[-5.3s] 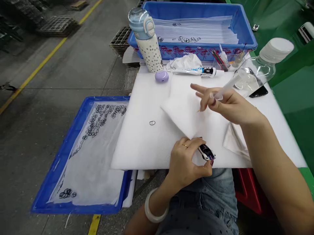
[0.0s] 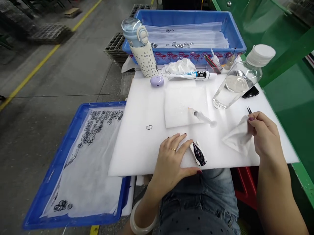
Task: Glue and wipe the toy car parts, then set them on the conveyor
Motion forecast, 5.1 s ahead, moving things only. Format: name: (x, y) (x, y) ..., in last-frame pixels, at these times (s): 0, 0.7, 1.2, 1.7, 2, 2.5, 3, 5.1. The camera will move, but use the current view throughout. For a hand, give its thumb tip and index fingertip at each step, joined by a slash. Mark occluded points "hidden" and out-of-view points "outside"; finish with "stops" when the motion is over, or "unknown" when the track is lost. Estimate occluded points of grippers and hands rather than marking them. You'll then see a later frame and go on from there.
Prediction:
white wiping cloth: (239, 136) (273, 135) (235, 140) (204, 152) (258, 137) (209, 152) (221, 146) hidden
small white foam block: (186, 106) (185, 92) stops
left hand: (201, 168)/(192, 141) (169, 106)/(174, 93) (197, 147)/(185, 128) (201, 160)/(197, 143) (201, 161)/(197, 143) (202, 159)/(197, 143) (202, 160)/(197, 143) (31, 172)/(38, 166)
right hand: (248, 120)/(248, 124) (296, 126)/(298, 129) (226, 144)/(226, 143) (204, 155)/(203, 154) (258, 132)/(258, 127) (207, 157)/(202, 155) (222, 151)/(216, 150) unknown

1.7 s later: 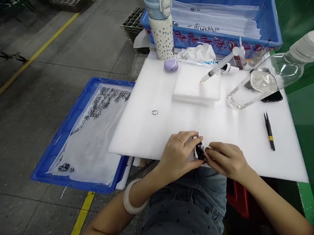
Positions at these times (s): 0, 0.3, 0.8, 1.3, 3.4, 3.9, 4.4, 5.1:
white wiping cloth: (208, 150) (277, 148) (214, 152) (229, 148) hidden hidden (257, 187) (208, 172)
small black oval ring: hidden hidden hidden hidden hidden (165, 127) (173, 137) (182, 148)
left hand: (203, 158)/(202, 139) (202, 158)/(202, 140) (203, 157)/(202, 139) (203, 158)/(202, 139) (39, 132)/(46, 128) (156, 126)/(161, 119) (172, 137)/(176, 136) (192, 168)/(195, 163)
right hand: (207, 153)/(206, 152) (275, 142)/(279, 137) (210, 156)/(205, 153) (228, 153)/(223, 151) unknown

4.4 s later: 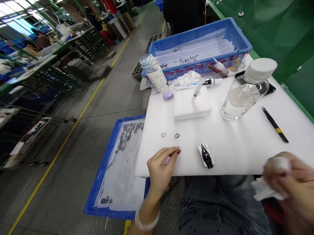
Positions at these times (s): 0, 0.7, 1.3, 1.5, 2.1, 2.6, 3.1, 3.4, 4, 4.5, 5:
black and white toy car: (206, 156) (206, 156) (206, 156) (206, 156) (201, 146) (202, 147) (203, 146) (203, 146) (204, 152) stops
white wiping cloth: (270, 183) (218, 177) (201, 169) (212, 176) (218, 147) (216, 148) (216, 148) (216, 148) (223, 157) (231, 136) (231, 136)
small black oval ring: (179, 151) (186, 159) (195, 168) (199, 172) hidden hidden hidden hidden hidden hidden hidden
left hand: (179, 151)/(182, 149) (197, 174)/(199, 169) (192, 171)/(194, 167) (195, 174)/(198, 170) (204, 151)/(206, 148) (201, 152)/(201, 141) (200, 151)/(201, 142) (199, 151)/(201, 142) (208, 156)/(205, 145) (206, 154)/(206, 145) (205, 154)/(206, 146)
right hand: (265, 164)/(263, 168) (212, 180)/(212, 180) (203, 176)/(195, 171) (217, 184)/(209, 180) (213, 148)/(211, 146) (210, 147)/(209, 148) (209, 148)/(209, 148) (208, 148)/(211, 149) (220, 163)/(214, 156) (222, 151)/(218, 149) (217, 159)/(211, 152)

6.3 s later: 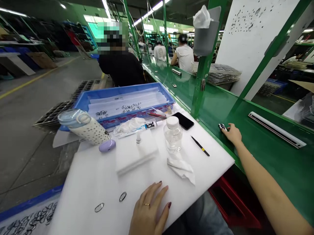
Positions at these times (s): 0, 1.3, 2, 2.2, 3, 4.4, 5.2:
clear glue syringe: (138, 137) (147, 161) (172, 171) (172, 171) (174, 172) (131, 145) (131, 145)
white wiping cloth: (182, 170) (182, 170) (182, 170) (182, 170) (182, 170) (176, 161) (195, 159)
small black oval ring: (99, 208) (99, 208) (99, 208) (99, 208) (99, 208) (99, 208) (125, 208)
left hand: (165, 202)/(168, 187) (166, 199)/(162, 183) (164, 196)/(160, 183) (164, 195)/(161, 184) (164, 196)/(161, 183) (155, 204)/(152, 189) (97, 207)/(101, 205)
right hand: (226, 125)/(228, 126) (137, 164)/(137, 163) (182, 157)/(175, 182) (184, 157)/(175, 184) (185, 157)/(177, 186) (170, 160)/(173, 161) (197, 147)/(200, 150)

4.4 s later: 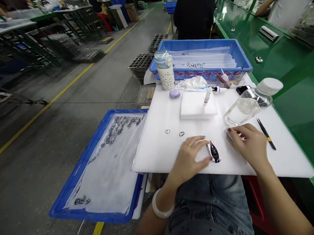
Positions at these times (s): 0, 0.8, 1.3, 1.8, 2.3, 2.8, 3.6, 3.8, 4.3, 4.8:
white wiping cloth: (231, 134) (252, 143) (240, 152) (221, 159) (223, 159) (224, 156) (225, 152) (225, 152) (224, 152) (230, 160)
small black oval ring: (167, 131) (189, 142) (210, 152) (211, 155) (212, 155) hidden hidden hidden hidden hidden
left hand: (208, 154)/(208, 142) (166, 131)/(168, 131) (211, 150)/(212, 149) (211, 152)/(210, 151) (213, 153)/(211, 151) (212, 156)/(216, 152) (211, 154)/(214, 146) (211, 153)/(213, 147) (211, 156)/(214, 145) (218, 159)/(215, 148)
right hand: (230, 129)/(230, 132) (267, 133)/(269, 137) (228, 153)/(233, 154) (223, 159)/(221, 159) (230, 160)/(227, 159) unknown

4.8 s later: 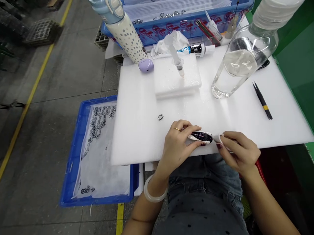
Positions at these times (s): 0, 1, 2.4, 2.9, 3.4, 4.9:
clear glue syringe: (176, 57) (176, 57) (176, 57) (176, 57) (176, 57) (248, 114)
black and white toy car: hidden hidden hidden hidden outside (184, 138)
white wiping cloth: (219, 140) (226, 114) stops
left hand: (204, 141)/(201, 128) (193, 136)/(203, 128) unknown
right hand: (219, 141)/(218, 139) (209, 139)/(214, 133) outside (295, 28)/(301, 28) outside unknown

